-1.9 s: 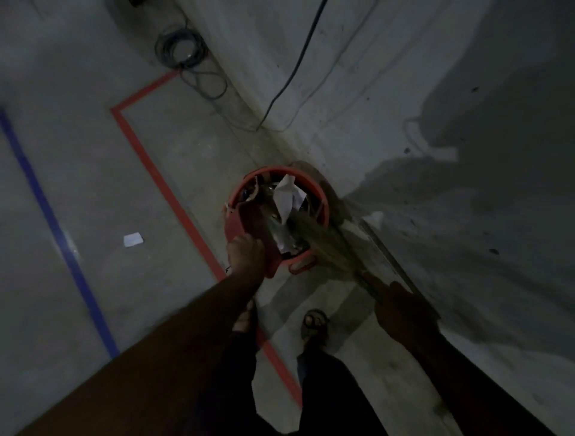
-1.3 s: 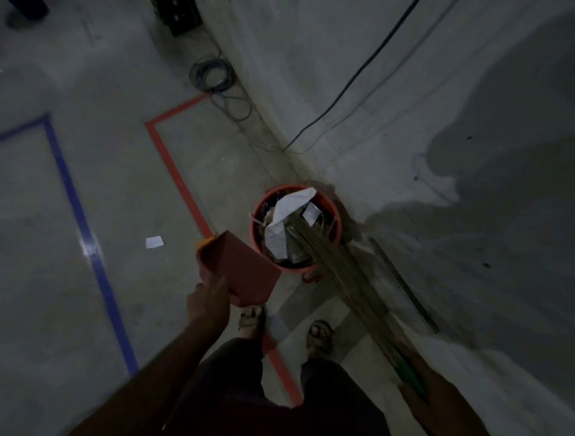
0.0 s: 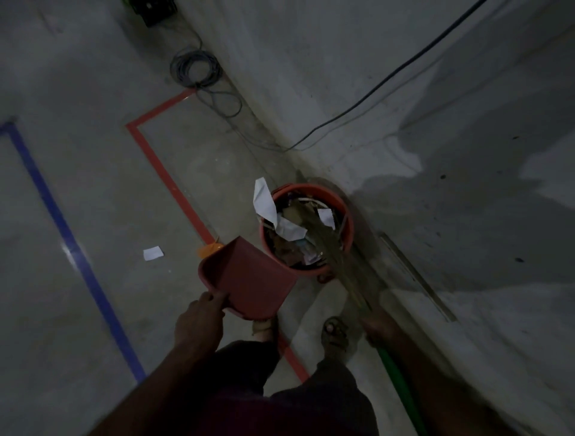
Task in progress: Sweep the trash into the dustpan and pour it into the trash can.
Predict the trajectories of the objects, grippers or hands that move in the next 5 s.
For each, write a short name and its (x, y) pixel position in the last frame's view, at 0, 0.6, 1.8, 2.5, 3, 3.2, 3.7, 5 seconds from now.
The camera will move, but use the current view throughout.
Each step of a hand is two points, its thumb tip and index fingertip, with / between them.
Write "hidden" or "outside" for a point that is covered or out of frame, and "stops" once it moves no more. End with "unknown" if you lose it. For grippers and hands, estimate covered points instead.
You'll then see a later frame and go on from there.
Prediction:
red plastic dustpan: (247, 279) (272, 269) outside outside outside outside outside outside
grass broom with green handle: hidden (370, 289) outside outside outside outside outside outside
left hand: (219, 312)/(226, 291) (240, 316)/(247, 293) outside outside outside outside outside outside

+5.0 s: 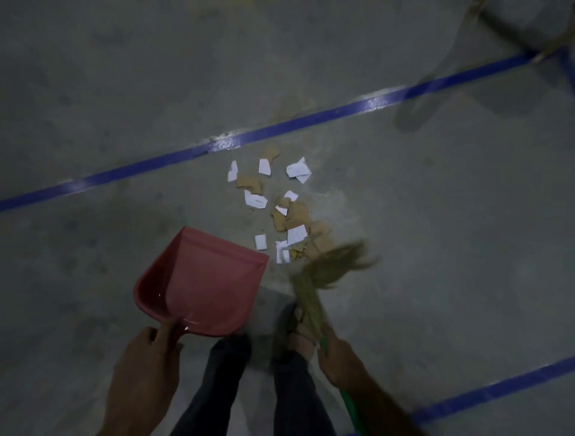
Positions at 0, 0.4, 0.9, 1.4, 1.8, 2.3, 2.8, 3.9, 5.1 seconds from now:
red plastic dustpan: (203, 282) (195, 261) (170, 269) (168, 278) (155, 258) (161, 229) (181, 244) (239, 185) (205, 204)
grass broom with green handle: (311, 297) (298, 258) (279, 275) (300, 237) (283, 228) (259, 130) (264, 166) (289, 196) (279, 257)
pile of cardboard and paper scraps: (287, 211) (274, 203) (267, 194) (269, 183) (264, 174) (275, 187) (265, 181) (273, 189) (264, 182)
left hand: (179, 352)/(181, 321) (172, 322)/(176, 292) (146, 334)/(148, 303) (144, 345)/(149, 311) (133, 324)/(136, 291) (141, 282)/(144, 256) (160, 295)/(165, 275) (209, 194)/(217, 188) (158, 277)/(178, 231)
right hand: (316, 344)/(317, 327) (307, 316)/(312, 291) (332, 348)/(328, 313) (346, 290)/(341, 261) (342, 301)/(331, 261) (302, 156)/(292, 142) (310, 220)/(302, 187) (309, 249)/(313, 223) outside

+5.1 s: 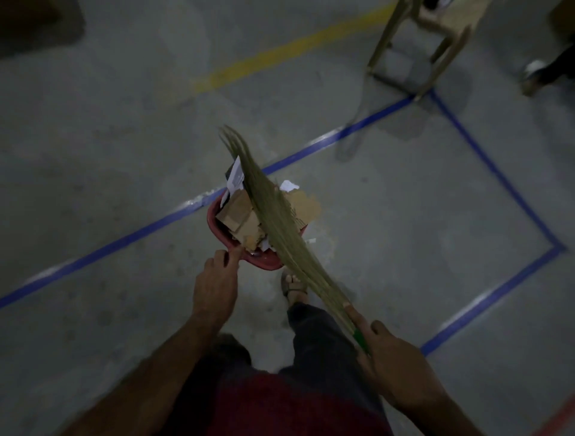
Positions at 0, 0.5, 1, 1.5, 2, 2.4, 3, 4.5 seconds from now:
red plastic dustpan: (247, 236) (234, 333) outside outside outside outside outside outside
grass broom with green handle: (289, 245) (283, 403) outside outside hidden outside outside outside
pile of cardboard and paper scraps: (256, 218) (264, 260) (413, 397) outside outside outside outside outside
left hand: (232, 273)/(237, 250) (200, 379)/(213, 354) outside outside outside outside outside outside
right hand: (352, 338)/(354, 296) outside outside outside unknown

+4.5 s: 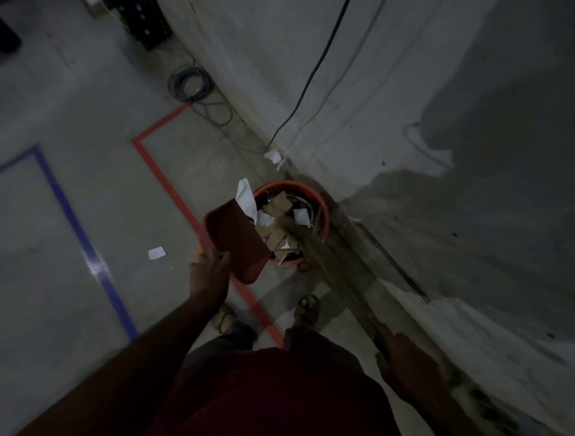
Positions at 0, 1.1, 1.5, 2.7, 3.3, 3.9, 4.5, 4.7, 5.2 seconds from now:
red plastic dustpan: (235, 241) (45, 407) outside outside outside outside outside outside outside
grass broom with green handle: (340, 277) (55, 392) outside outside outside outside outside outside outside
left hand: (217, 271)/(224, 256) outside outside outside outside outside outside outside outside
right hand: (376, 349)/(375, 315) (166, 432)/(129, 405) outside outside outside outside outside outside outside

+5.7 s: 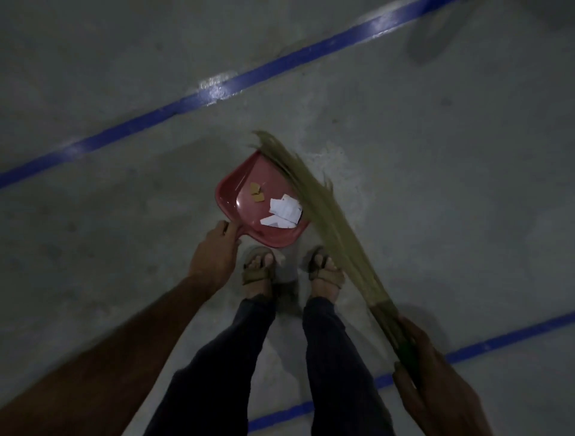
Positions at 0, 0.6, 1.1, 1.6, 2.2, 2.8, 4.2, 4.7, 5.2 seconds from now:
red plastic dustpan: (263, 200) hidden hidden hidden outside outside outside outside outside
grass broom with green handle: (341, 238) hidden hidden hidden outside outside outside outside outside
left hand: (236, 243)/(241, 223) outside unknown

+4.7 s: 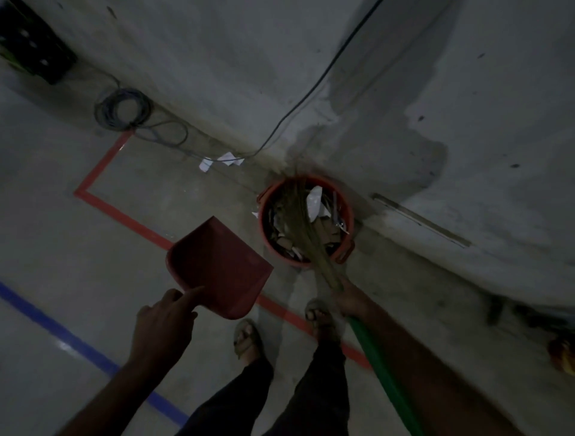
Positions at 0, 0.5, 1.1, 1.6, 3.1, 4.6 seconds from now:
red plastic dustpan: (219, 268) (248, 275) (255, 301) (183, 371) (139, 323) (125, 217)
grass broom with green handle: (323, 261) (347, 264) (382, 269) (351, 299) (238, 278) (186, 218)
small white paper scrap: (161, 309) (161, 309) (161, 309) hidden (218, 237) (196, 199)
small orange piece: hidden hidden hidden hidden (238, 241) (209, 203)
left hand: (190, 323)/(202, 293) (228, 329)/(232, 305) (249, 368)/(247, 339) outside/(176, 424) (128, 378)/(127, 355) (101, 242)/(111, 229)
right hand: (327, 297)/(330, 275) (370, 306)/(371, 278) (430, 337)/(419, 306) (404, 369)/(399, 329) (257, 310)/(259, 296) (178, 255)/(187, 237)

